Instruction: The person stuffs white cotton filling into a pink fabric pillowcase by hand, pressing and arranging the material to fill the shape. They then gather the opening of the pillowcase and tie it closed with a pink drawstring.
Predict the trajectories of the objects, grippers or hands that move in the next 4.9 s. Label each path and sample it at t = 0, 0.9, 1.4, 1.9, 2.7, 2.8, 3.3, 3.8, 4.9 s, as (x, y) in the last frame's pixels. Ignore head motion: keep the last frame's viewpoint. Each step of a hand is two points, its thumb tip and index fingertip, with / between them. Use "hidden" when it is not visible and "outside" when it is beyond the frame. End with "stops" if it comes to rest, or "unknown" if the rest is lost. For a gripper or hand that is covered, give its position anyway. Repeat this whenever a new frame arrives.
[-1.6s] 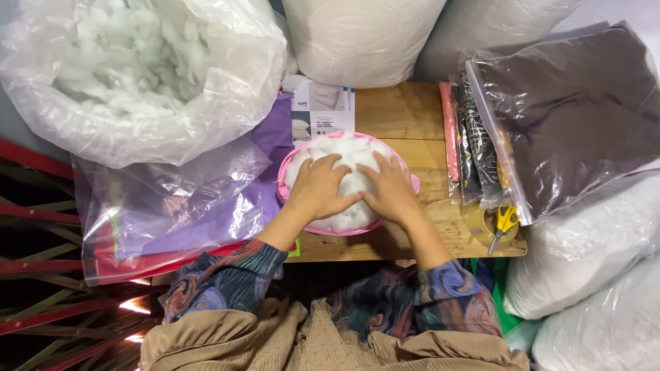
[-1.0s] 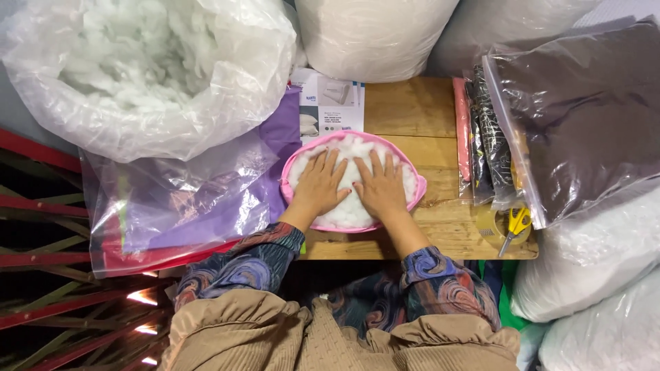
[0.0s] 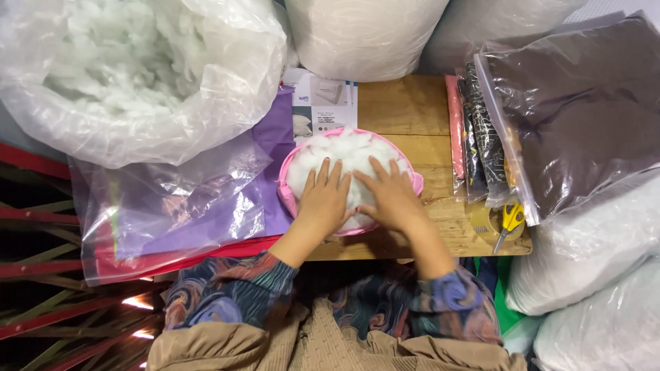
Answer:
pink pillowcase with white cotton filling: (349, 181) (349, 180) (348, 182) (347, 181) (346, 181) (347, 180) (341, 167) (338, 161) (341, 178)
left hand: (351, 213)/(348, 175) (367, 195)/(362, 178) (369, 212)/(369, 169) (377, 220)/(383, 183) (372, 215)/(370, 186) (380, 213)/(372, 185) (364, 182)/(363, 180) (351, 163)/(357, 162) (369, 199)/(375, 181)
right hand: (360, 211)/(354, 174) (428, 175)/(425, 166) (373, 194)/(368, 173) (417, 182)/(413, 173) (416, 191)/(418, 177) (415, 186)/(418, 171) (422, 169)/(428, 151) (399, 169)/(395, 164) (394, 182)/(397, 170)

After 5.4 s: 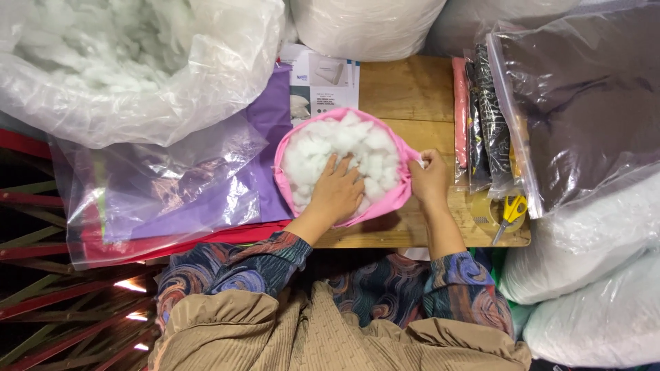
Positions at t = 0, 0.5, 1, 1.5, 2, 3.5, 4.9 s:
pink pillowcase with white cotton filling: (344, 167) (344, 167) (356, 163) (355, 162) (358, 163) (360, 165) (362, 172)
left hand: (362, 194)/(361, 184) (298, 144)/(300, 127) (282, 164)/(280, 158) (296, 165)/(296, 170) (303, 162)/(298, 166) (293, 152)/(295, 151) (291, 159)/(293, 162)
right hand: (408, 164)/(413, 160) (380, 166)/(388, 141) (322, 196)/(323, 169) (320, 197)/(322, 166) (327, 195)/(334, 167) (326, 198)/(312, 154) (351, 169)/(354, 137)

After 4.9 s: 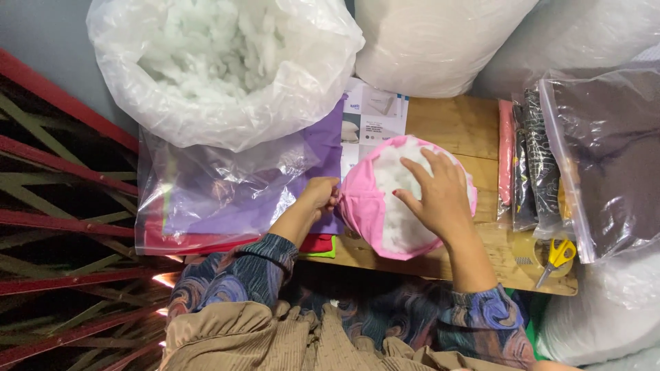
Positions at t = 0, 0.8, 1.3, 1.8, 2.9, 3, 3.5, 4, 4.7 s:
pink pillowcase with white cotton filling: (405, 197) (405, 211) (398, 195) (388, 201) (387, 186) (380, 184) (380, 183) (378, 179) (378, 200)
left hand: (335, 179)/(336, 183) (362, 189)/(357, 189) (324, 181)/(333, 167) (342, 182)/(337, 185) (338, 188)/(351, 155) (330, 180)/(327, 150) (342, 181)/(341, 191) (337, 167)/(335, 174) (343, 186)/(330, 173)
right hand: (398, 191)/(404, 161) (377, 209)/(387, 189) (375, 208)/(386, 181) (347, 216)/(352, 187) (356, 185)/(366, 172) (356, 183)/(366, 170) (350, 204)/(355, 177) (354, 206)/(355, 193) (377, 189)/(379, 164)

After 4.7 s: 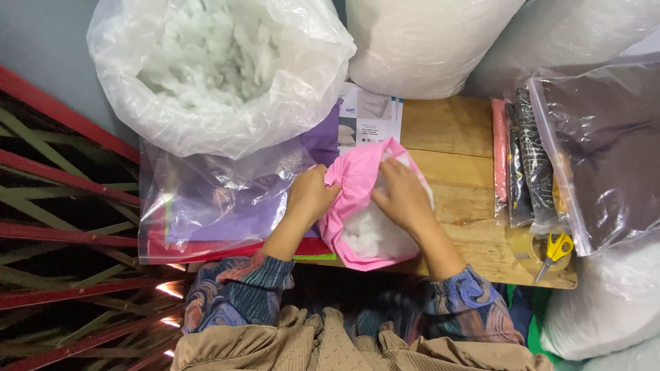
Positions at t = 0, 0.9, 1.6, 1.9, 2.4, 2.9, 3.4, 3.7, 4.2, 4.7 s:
pink pillowcase with white cotton filling: (375, 203) (361, 196) (352, 197) (354, 194) (363, 190) (353, 193) (357, 192) (365, 194) (365, 196) (367, 190)
left hand: (341, 190)/(327, 178) (316, 194)/(315, 189) (397, 217)/(414, 197) (380, 213)/(377, 201) (395, 201)/(394, 188) (399, 229)/(396, 207) (413, 224)/(412, 204) (400, 221)/(394, 193) (391, 208)/(392, 186) (359, 182)/(362, 175)
right hand: (374, 192)/(375, 168) (379, 208)/(366, 186) (403, 208)/(400, 186) (426, 200)/(425, 195) (460, 172)/(453, 177) (408, 193)/(410, 192) (418, 188)/(414, 190) (455, 178)/(454, 184) (442, 201)/(448, 169) (393, 198)/(396, 185)

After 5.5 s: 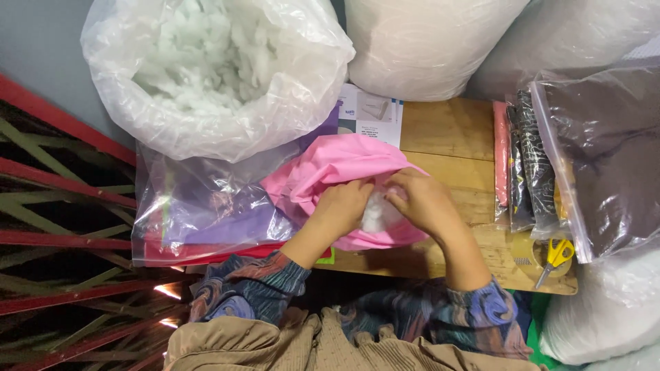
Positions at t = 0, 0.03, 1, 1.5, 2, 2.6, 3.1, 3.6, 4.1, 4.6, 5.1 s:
pink pillowcase with white cotton filling: (349, 191) (349, 191) (396, 193) (410, 201) (411, 204) (397, 199) stops
left hand: (357, 206)/(367, 192) (360, 204)/(369, 191) (345, 189)/(350, 164) (359, 190)/(365, 154) (418, 224)/(424, 191) (373, 225)/(378, 167) (408, 225)/(426, 191) (385, 192)/(384, 189) (373, 197)/(375, 192) (402, 219)/(401, 175) (396, 188)/(383, 149)
right hand: (390, 196)/(385, 186) (394, 194)/(390, 186) (429, 173)/(426, 171) (454, 185)/(467, 154) (485, 222)/(476, 202) (431, 229)/(435, 172) (447, 179)/(463, 144) (431, 202)/(422, 176) (401, 208)/(405, 188) (411, 203)/(412, 169) (446, 182)/(452, 154)

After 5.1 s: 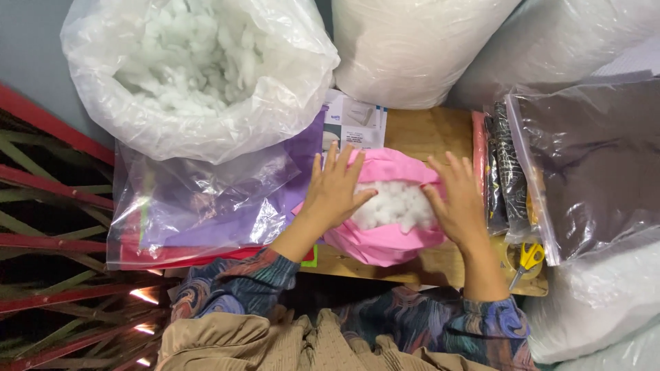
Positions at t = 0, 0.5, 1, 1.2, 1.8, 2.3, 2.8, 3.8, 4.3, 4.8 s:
pink pillowcase with white cotton filling: (379, 206) (389, 204) (390, 206) (391, 207) (393, 204) (392, 197) (382, 191) (390, 208) stops
left hand: (375, 193)/(363, 154) (348, 189)/(340, 157) (337, 199)/(325, 178) (335, 205)/(325, 196) (331, 175)/(326, 177) (327, 167)/(321, 160) (314, 138)/(310, 145) (327, 180)/(325, 183) (352, 200)/(349, 184) (349, 198)/(351, 193)
right hand: (423, 187)/(428, 161) (455, 195)/(468, 181) (440, 199)/(441, 208) (448, 194)/(452, 200) (469, 190)/(469, 185) (491, 177)/(500, 169) (502, 154)/(474, 154) (471, 199)/(489, 176) (477, 179)/(493, 166) (494, 182)/(504, 162)

